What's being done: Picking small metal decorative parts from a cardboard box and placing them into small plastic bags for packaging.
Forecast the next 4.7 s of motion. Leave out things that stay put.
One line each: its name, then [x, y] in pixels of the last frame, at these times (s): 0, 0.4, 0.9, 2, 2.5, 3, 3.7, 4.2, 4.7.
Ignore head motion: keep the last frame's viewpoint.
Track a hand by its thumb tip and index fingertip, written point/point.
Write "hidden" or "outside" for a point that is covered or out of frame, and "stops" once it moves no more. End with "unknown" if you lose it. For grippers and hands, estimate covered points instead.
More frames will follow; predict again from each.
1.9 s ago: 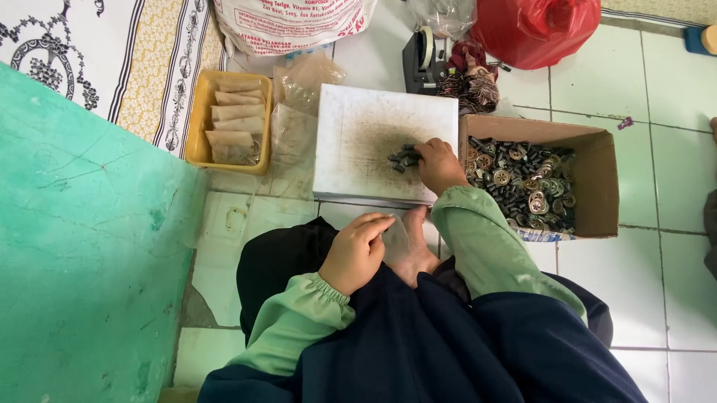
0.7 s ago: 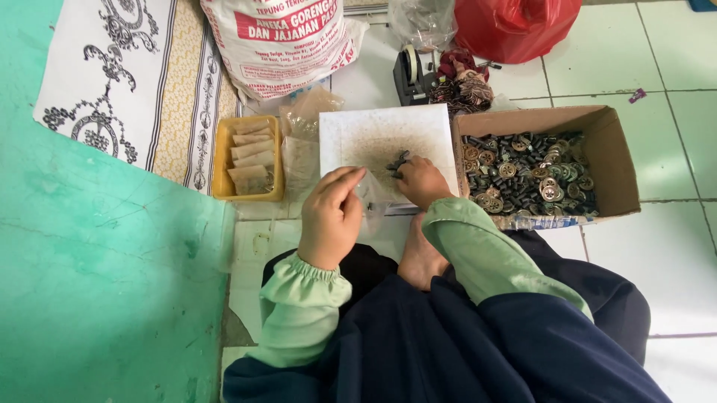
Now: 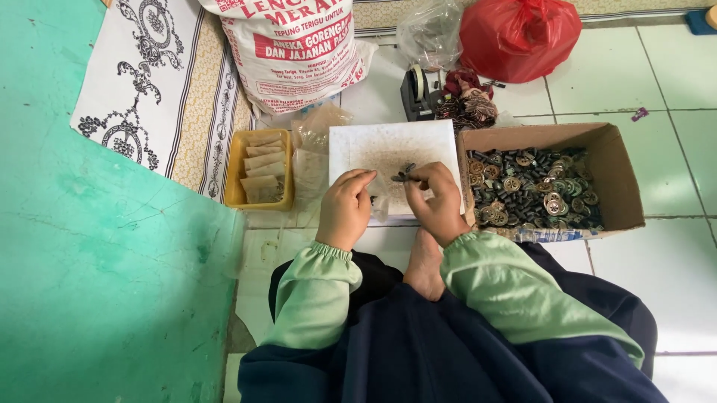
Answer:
small clear plastic bag: [378, 199] [378, 193] [388, 189] [388, 194] [383, 180] [387, 190] [367, 180] [384, 185] [382, 182]
left hand: [361, 184]/[374, 172] [361, 181]/[374, 173] [368, 185]/[380, 174] [367, 190]/[380, 179] [363, 172]/[376, 159] [366, 183]/[380, 171] [347, 164]/[366, 148] [366, 172]/[380, 160] [360, 164]/[378, 150]
right hand: [408, 180]/[408, 173] [392, 184]/[398, 180] [418, 183]/[417, 177] [424, 163]/[420, 154] [434, 158]/[432, 153] [423, 174]/[424, 168] [423, 162]/[418, 157] [423, 155]/[421, 149] [418, 166]/[415, 159]

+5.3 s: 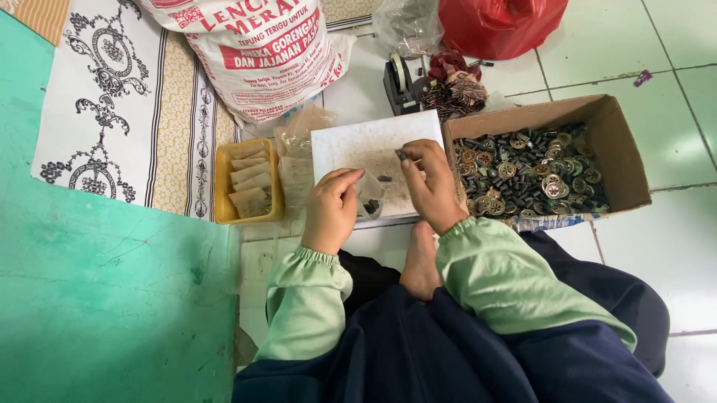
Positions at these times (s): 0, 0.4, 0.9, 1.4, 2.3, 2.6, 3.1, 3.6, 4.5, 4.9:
small clear plastic bag: [370, 196] [363, 195] [365, 203] [369, 211] [410, 176] [402, 185] [402, 188] [397, 181] stops
bunch of small dark metal parts: [372, 206] [368, 206] [368, 209] [368, 216] [391, 169] [396, 157] [399, 166] [400, 165] [391, 171] [397, 170]
left hand: [348, 183]/[362, 169] [340, 187]/[354, 172] [343, 194]/[355, 179] [348, 200]/[365, 191] [384, 163]/[387, 163] [394, 225]/[398, 220] [399, 233]/[398, 227] [403, 209]/[394, 182] [400, 211]/[394, 189] [403, 194]/[398, 169]
right hand: [406, 158]/[401, 151] [398, 166]/[396, 157] [397, 171]/[396, 165] [375, 238]/[382, 205] [430, 160]/[432, 155] [435, 223]/[435, 221] [431, 223]/[434, 218] [404, 204]/[403, 177] [400, 172]/[395, 166] [408, 170]/[406, 153]

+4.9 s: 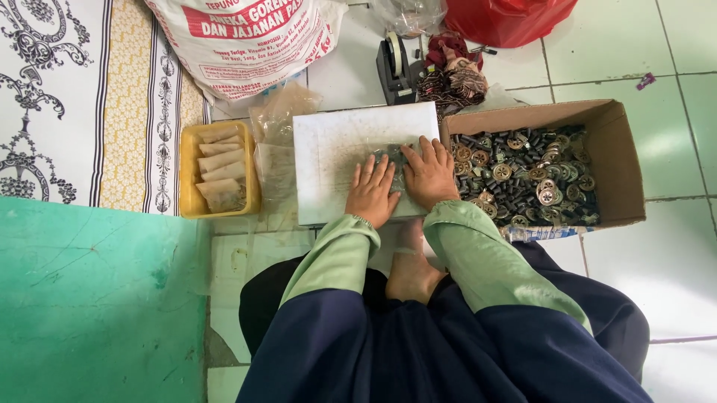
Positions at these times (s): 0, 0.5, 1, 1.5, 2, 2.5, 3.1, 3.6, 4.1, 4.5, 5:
left hand: [398, 193]/[394, 165] [381, 226]/[379, 205] [367, 231]/[381, 215] [369, 229]/[380, 214] [384, 217]/[377, 219] [379, 213]/[371, 210] [383, 218]/[383, 219] [384, 223]/[381, 222] [381, 212]/[381, 203] [383, 214]/[381, 213] [385, 215]/[381, 215]
right hand: [405, 167]/[404, 147] [407, 162]/[404, 149] [435, 217]/[424, 206] [415, 224]/[408, 217] [415, 204]/[421, 208] [416, 211]/[426, 215] [413, 218]/[426, 208] [416, 221]/[417, 219] [419, 210]/[420, 201] [418, 206]/[419, 203] [417, 215]/[416, 211]

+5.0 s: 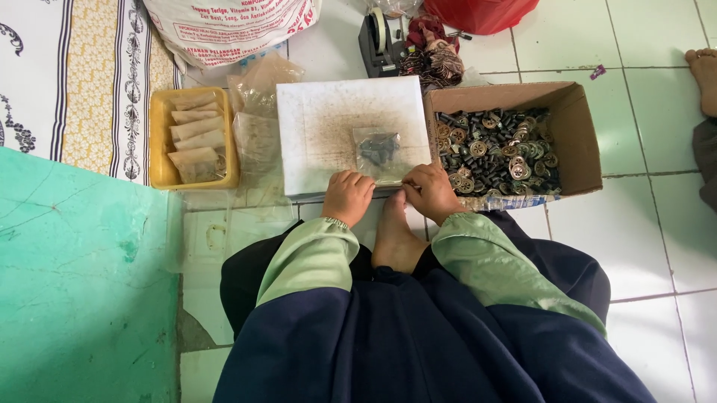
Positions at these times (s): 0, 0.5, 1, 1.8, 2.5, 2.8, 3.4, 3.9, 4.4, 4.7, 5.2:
small clear plastic bag: [379, 154] [379, 154] [379, 152] [376, 158] [374, 155] [375, 154] [375, 140] [376, 142] stops
left hand: [373, 186]/[369, 186] [373, 187]/[373, 184] [372, 185]/[369, 181] [371, 183]/[371, 170] [376, 209]/[379, 174] [374, 206]/[379, 172] [385, 199]/[380, 157] [389, 202]/[378, 156] [389, 208]/[380, 166] [389, 205]/[380, 163] [387, 206]/[379, 160]
right hand: [404, 185]/[403, 182] [401, 175]/[400, 168] [398, 187]/[397, 179] [399, 173]/[395, 165] [383, 207]/[391, 168] [400, 172]/[401, 155] [395, 50]/[396, 51] [387, 56]/[390, 62] [387, 73]/[389, 81] [389, 77]/[398, 86] [393, 82]/[408, 90]

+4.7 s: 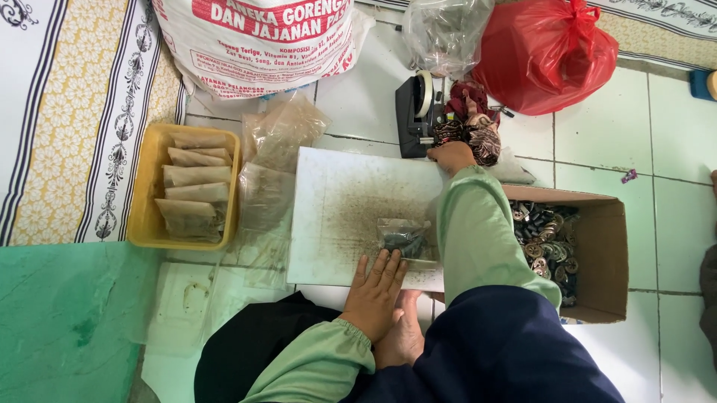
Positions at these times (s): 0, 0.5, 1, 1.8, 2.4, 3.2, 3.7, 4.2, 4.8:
left hand: [406, 309]/[405, 262] [403, 309]/[405, 260] [403, 310]/[406, 262] [400, 298]/[410, 259] [401, 296]/[411, 257] [398, 297]/[410, 258] [403, 296]/[422, 262] [401, 292]/[417, 263] [401, 288]/[419, 261]
right hand: [426, 153]/[434, 164] [427, 154]/[441, 165] [433, 159]/[440, 167] [430, 272]/[431, 264] [424, 256]/[422, 250] [421, 258]/[431, 244] [424, 255]/[436, 244] [409, 281]/[413, 244] [420, 270]/[422, 232]

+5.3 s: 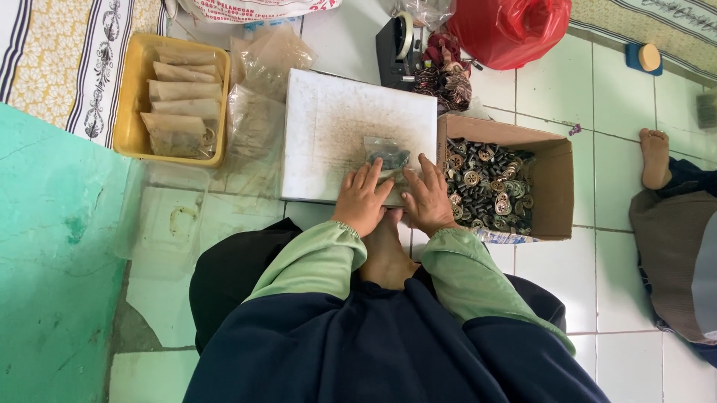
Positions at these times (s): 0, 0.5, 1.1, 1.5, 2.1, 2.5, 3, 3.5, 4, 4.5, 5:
small clear plastic bag: [387, 154] [386, 156] [389, 156] [389, 169] [313, 139] [206, 127] [182, 136] stops
bunch of small dark metal parts: [389, 158] [388, 159] [389, 162] [359, 158] [308, 150] [205, 139] [187, 143] stops
left hand: [382, 206]/[391, 181] [378, 190]/[380, 174] [381, 176]/[379, 174] [381, 172]/[374, 164] [297, 150]/[268, 140] [190, 139]/[165, 150] [320, 161]/[307, 139] [367, 217]/[371, 181] [362, 221]/[368, 185] [365, 220]/[371, 186] [373, 229]/[374, 191]
right hand: [401, 194]/[402, 168] [403, 188]/[407, 172] [403, 181]/[403, 173] [400, 169]/[399, 167] [323, 156]/[332, 130] [237, 141]/[245, 108] [350, 188]/[351, 172] [398, 215]/[412, 181] [396, 220]/[414, 180] [401, 221]/[417, 181] [402, 232]/[416, 190]

